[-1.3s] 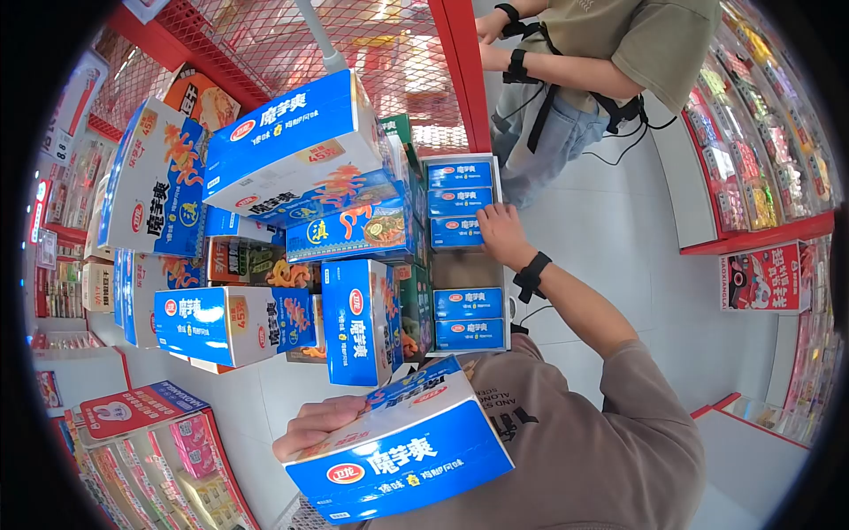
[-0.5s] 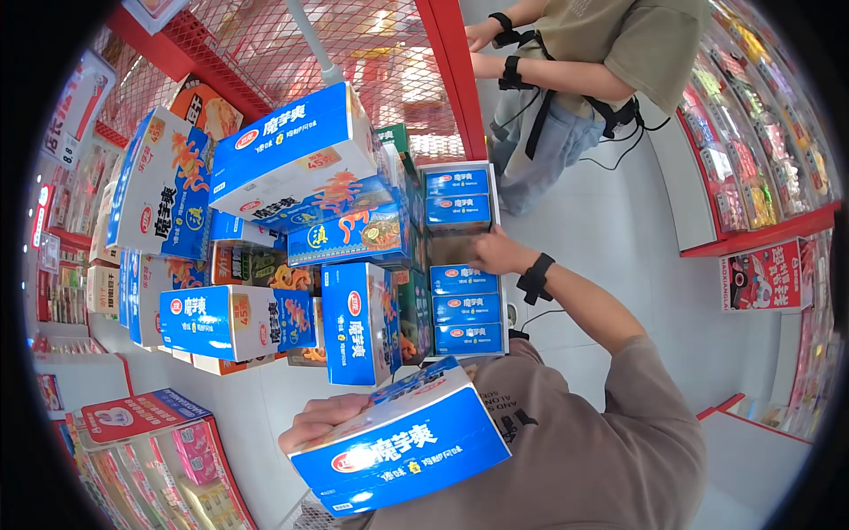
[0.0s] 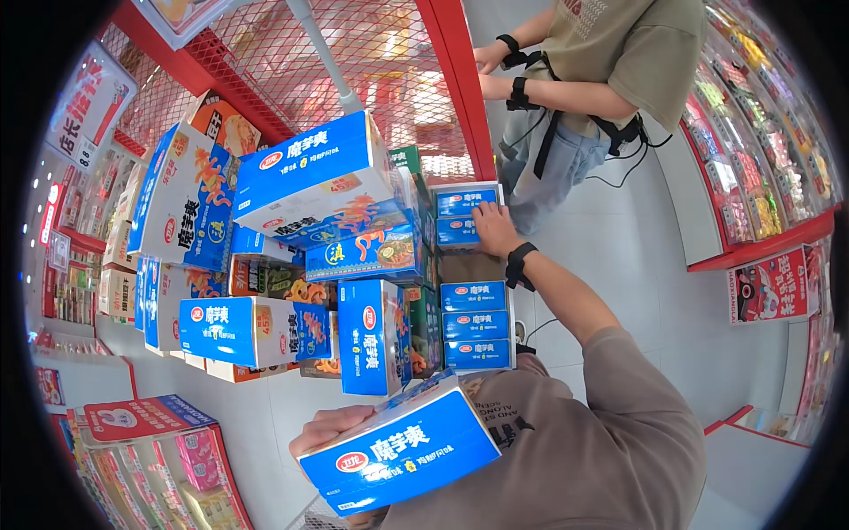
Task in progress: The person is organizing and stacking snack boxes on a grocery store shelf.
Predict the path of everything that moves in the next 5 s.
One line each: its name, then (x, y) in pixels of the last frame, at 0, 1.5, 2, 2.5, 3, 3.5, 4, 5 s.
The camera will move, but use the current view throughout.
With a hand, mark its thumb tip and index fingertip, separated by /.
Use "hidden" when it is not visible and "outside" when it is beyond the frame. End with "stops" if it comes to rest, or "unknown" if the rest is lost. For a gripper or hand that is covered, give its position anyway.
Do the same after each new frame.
blue and white snack box: (460, 232) (455, 268) stops
blue and white snack box: (398, 447) (434, 427) (506, 253) (466, 225) stops
blue and white snack box: (373, 337) (373, 337) (373, 337) (369, 335) (369, 337) (376, 345) (474, 338) (468, 185)
left hand: (386, 443)/(334, 430) (421, 444)/(366, 415) (378, 419)/(351, 388) (374, 401)/(352, 371) (366, 399)/(334, 368) (399, 395)/(346, 365) (405, 427)/(379, 375) (250, 343)/(226, 298)
right hand: (478, 243)/(475, 216) (522, 425)/(443, 347) (533, 279)/(515, 218) (480, 244)/(479, 203) (487, 237)/(480, 216) (474, 260)/(471, 235) (511, 339)/(486, 281) (486, 194)/(494, 156)

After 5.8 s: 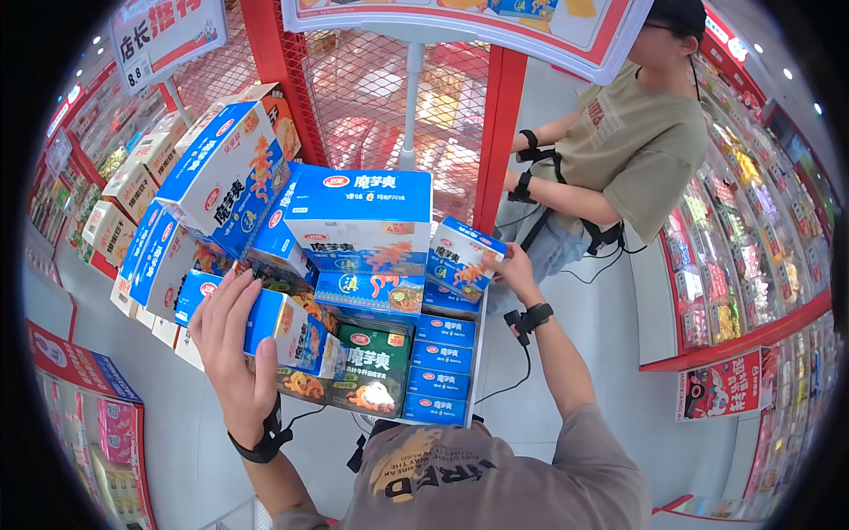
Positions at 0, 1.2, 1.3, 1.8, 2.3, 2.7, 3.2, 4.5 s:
blue and white snack box: (464, 258) (455, 277) stops
blue and white snack box: (265, 326) (265, 321) (265, 323) (255, 329) (416, 416) (495, 354) (454, 332) (449, 328)
left hand: (270, 336)/(254, 286) (284, 345)/(253, 285) (299, 362)/(258, 286) (249, 359)/(233, 288) (411, 429)/(400, 366) (291, 353)/(279, 320) (315, 339)/(307, 320) (317, 341)/(310, 320)
right hand: (482, 259)/(498, 249) (454, 310)/(451, 271) (455, 310)/(452, 271) (460, 286)/(466, 264) (447, 450)/(448, 360) (522, 375)/(523, 330) (476, 331)/(474, 331) (459, 370)/(471, 334)

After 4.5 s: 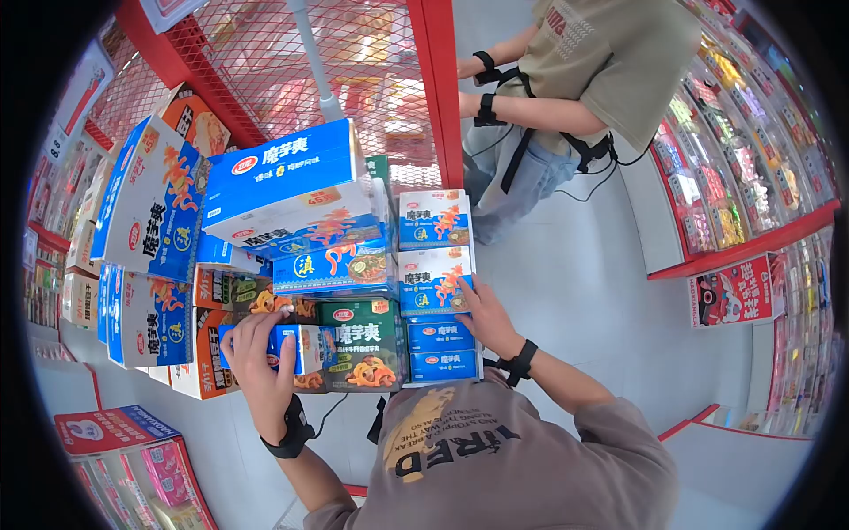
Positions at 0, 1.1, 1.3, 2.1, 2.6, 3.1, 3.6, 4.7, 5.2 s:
blue and white snack box: (281, 348) (399, 364) (419, 353) (462, 337) (476, 351) (442, 348) stops
blue and white snack box: (288, 188) (288, 188) (288, 188) (288, 188) (288, 188) (288, 188) (288, 188) (379, 152) (456, 184)
blue and white snack box: (332, 265) (332, 265) (332, 265) (332, 265) (332, 265) (332, 265) (332, 265) (331, 241) (329, 236)
left hand: (290, 338)/(278, 318) (406, 401)/(364, 332) (411, 393)/(374, 310) (410, 379)/(400, 334) (388, 368)/(384, 343) (384, 366)/(381, 340) (388, 363)/(382, 338) (345, 310)/(327, 268) (351, 315)/(327, 267)
right hand: (459, 320)/(461, 280) (427, 393)/(413, 312) (456, 383)/(460, 313) (490, 344)/(495, 306) (496, 340)/(497, 343) (459, 347)/(486, 339) (464, 350)/(488, 349) (418, 191)/(435, 109) (471, 203)/(485, 168)

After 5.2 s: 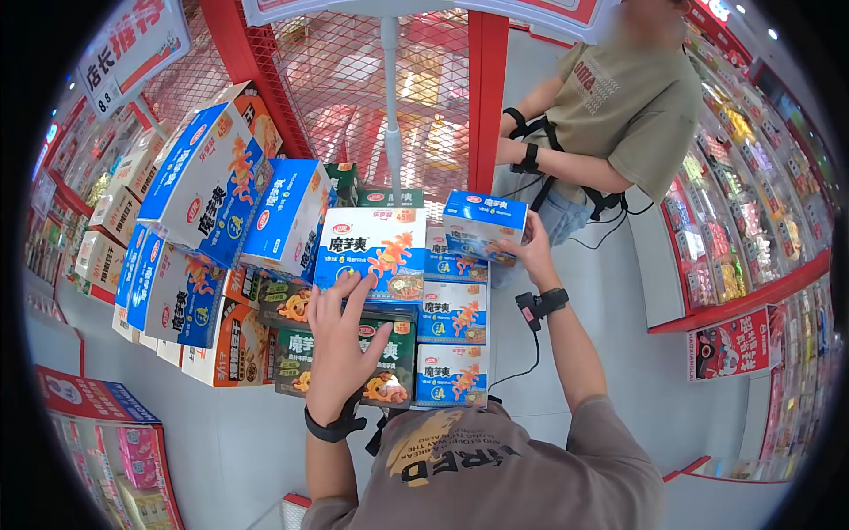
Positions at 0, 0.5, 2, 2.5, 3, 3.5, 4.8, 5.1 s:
blue and white snack box: (484, 224) (458, 212) (462, 201) stops
blue and white snack box: (371, 253) (371, 253) (464, 244) (455, 241) (455, 242) (483, 287) (451, 242) (453, 236)
left hand: (384, 327)/(371, 279) (386, 330)/(373, 280) (192, 211)/(135, 191) (193, 212)/(151, 193) (197, 210)/(151, 189) (195, 214)/(151, 192) stops
right hand: (496, 243)/(511, 212) (474, 237)/(490, 215) (485, 265)/(502, 231) (477, 267)/(491, 240) (472, 263)/(493, 231) (478, 331)/(523, 285) (458, 253)/(464, 225) (458, 253)/(466, 209)

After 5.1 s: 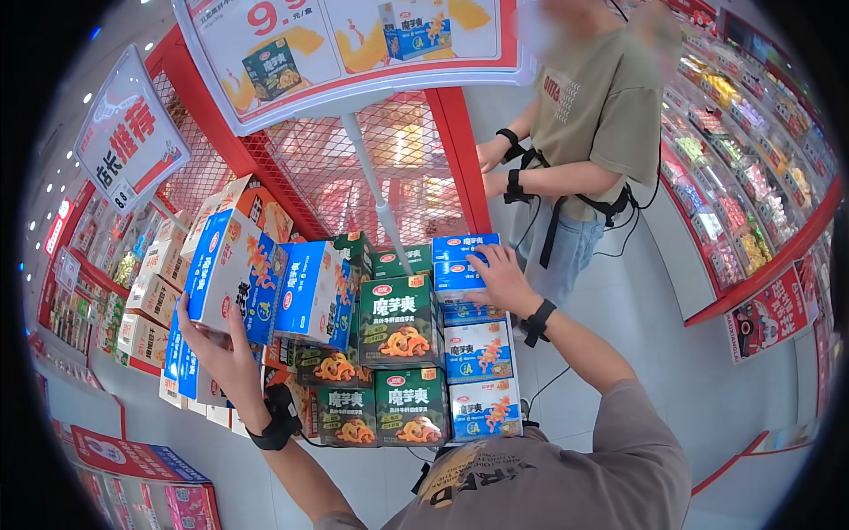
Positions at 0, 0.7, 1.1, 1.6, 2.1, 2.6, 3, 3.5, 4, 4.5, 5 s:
blue and white snack box: (235, 274) (253, 283) (419, 345) (463, 340) (496, 321) (462, 310) (473, 309) stops
blue and white snack box: (313, 291) (313, 291) (313, 291) (313, 291) (308, 294) (311, 291) (313, 292) (320, 288) (476, 382) (503, 355) (510, 342)
left hand: (230, 308)/(187, 293) (275, 341)/(218, 326) (419, 400)/(398, 403) (491, 406)/(520, 393) (315, 332)/(268, 312) (321, 330)/(278, 308) (323, 335)/(282, 307) (332, 338)/(291, 302) (433, 425)/(426, 387) (285, 308)/(249, 288) (287, 305)/(259, 285)
right hand: (470, 298)/(469, 256) (476, 316)/(468, 266) (491, 385)/(466, 328) (526, 332)/(499, 324) (514, 336)/(503, 293) (479, 329)/(461, 291) (487, 333)/(508, 289) (496, 339)/(507, 286) (524, 402)/(517, 307) (518, 380)/(529, 334) (518, 368)/(530, 332)

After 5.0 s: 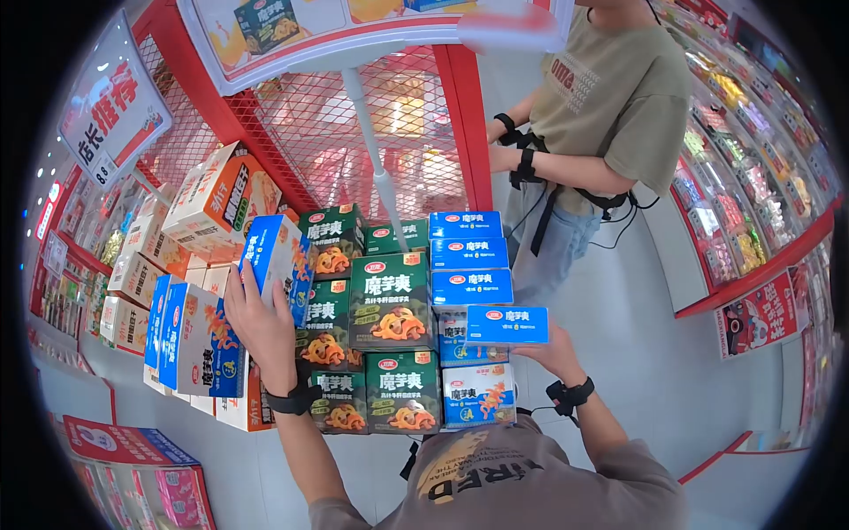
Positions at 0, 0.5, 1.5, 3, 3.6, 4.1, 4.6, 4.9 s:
blue and white snack box: (507, 326) (472, 324) (471, 325) (479, 319) (479, 319) (473, 321) stops
left hand: (273, 283)/(243, 262) (272, 285)/(242, 260) (274, 290)/(242, 260) (283, 303)/(245, 269) stops
right hand: (515, 353)/(529, 316) (485, 347)/(501, 304) (484, 351)/(503, 308) (533, 374)/(536, 358) (516, 387)/(522, 362) (492, 345)/(510, 298) (529, 250)/(510, 238) (514, 250)/(488, 247)

